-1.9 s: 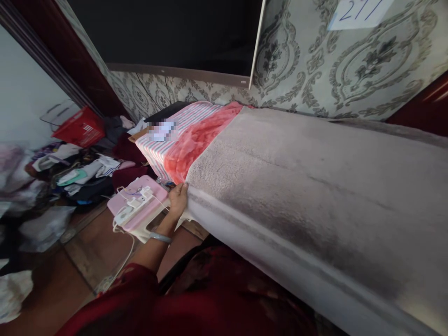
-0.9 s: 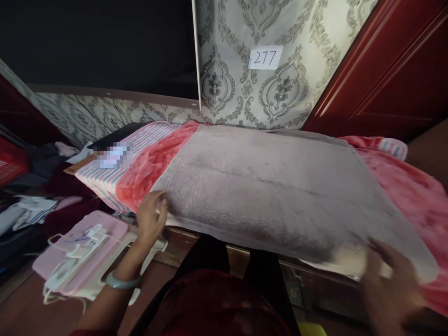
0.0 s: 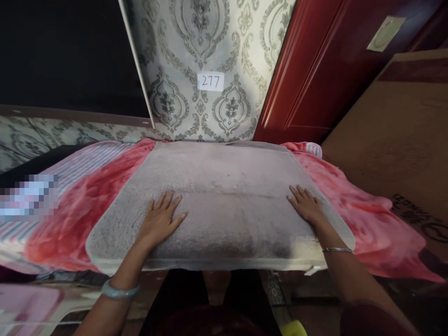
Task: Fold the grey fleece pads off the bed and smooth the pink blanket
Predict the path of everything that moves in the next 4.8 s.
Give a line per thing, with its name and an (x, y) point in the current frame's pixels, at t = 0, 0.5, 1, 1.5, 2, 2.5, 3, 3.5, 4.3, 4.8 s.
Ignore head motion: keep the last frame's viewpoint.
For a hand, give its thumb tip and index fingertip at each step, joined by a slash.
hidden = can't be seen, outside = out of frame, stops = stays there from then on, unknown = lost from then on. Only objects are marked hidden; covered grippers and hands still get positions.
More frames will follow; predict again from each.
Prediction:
left hand: (185, 214)/(180, 198) (191, 183)/(192, 174) (192, 182)/(191, 173) (191, 180)/(189, 171) (191, 179)/(188, 170) (214, 176)/(216, 167) (183, 153)/(181, 149) (174, 149)/(168, 148) unknown
right hand: (290, 196)/(291, 188) (225, 192)/(222, 180) (270, 176)/(269, 170) (290, 177)/(293, 172) (289, 176)/(292, 172) (239, 175)/(235, 167) (268, 159)/(269, 155) (275, 158)/(278, 157) (324, 210)/(323, 202) (306, 212)/(308, 202)

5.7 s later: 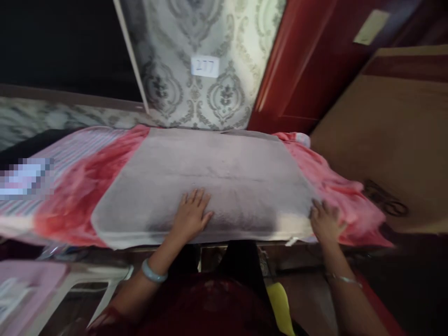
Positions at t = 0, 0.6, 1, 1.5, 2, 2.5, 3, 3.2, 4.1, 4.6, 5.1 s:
grey fleece pad: (217, 178) (217, 178) (217, 178) (210, 189) (211, 185) (207, 185) (210, 185) (210, 185) (211, 181) stops
left hand: (211, 212)/(209, 195) (152, 207)/(155, 194) (139, 205)/(140, 193) (96, 234)/(103, 221) (112, 229)/(113, 217) (93, 229)/(96, 236) (91, 230)/(94, 239) (86, 234)/(92, 241) (151, 202)/(147, 181) (153, 207)/(149, 186) (150, 196)/(148, 182)
right hand: (312, 206)/(311, 198) (166, 231)/(154, 217) (175, 188)/(169, 178) (152, 206)/(146, 194) (143, 194)/(137, 186) (124, 225)/(112, 213) (153, 162)/(153, 156) (150, 165)/(151, 159) (151, 149)/(148, 144) (152, 141)/(151, 137) (171, 165)/(167, 159)

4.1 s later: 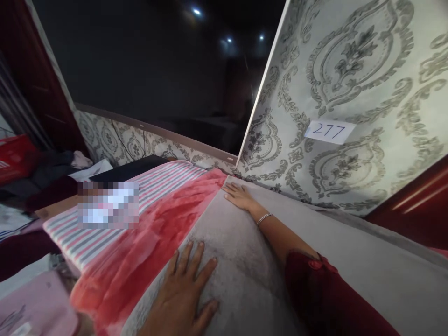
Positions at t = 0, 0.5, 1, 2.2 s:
left hand: (211, 302)/(218, 261) (208, 307)/(215, 264) (214, 292)/(216, 258) (212, 270)/(212, 240)
right hand: (224, 196)/(221, 188) (227, 186)/(226, 180) (248, 236)/(241, 221) outside

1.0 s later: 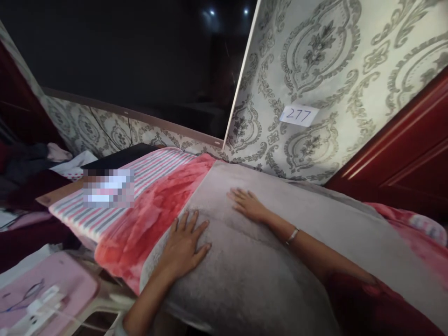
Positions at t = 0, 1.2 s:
left hand: (208, 244)/(208, 223) (206, 231)/(204, 211)
right hand: (233, 206)/(228, 196) outside

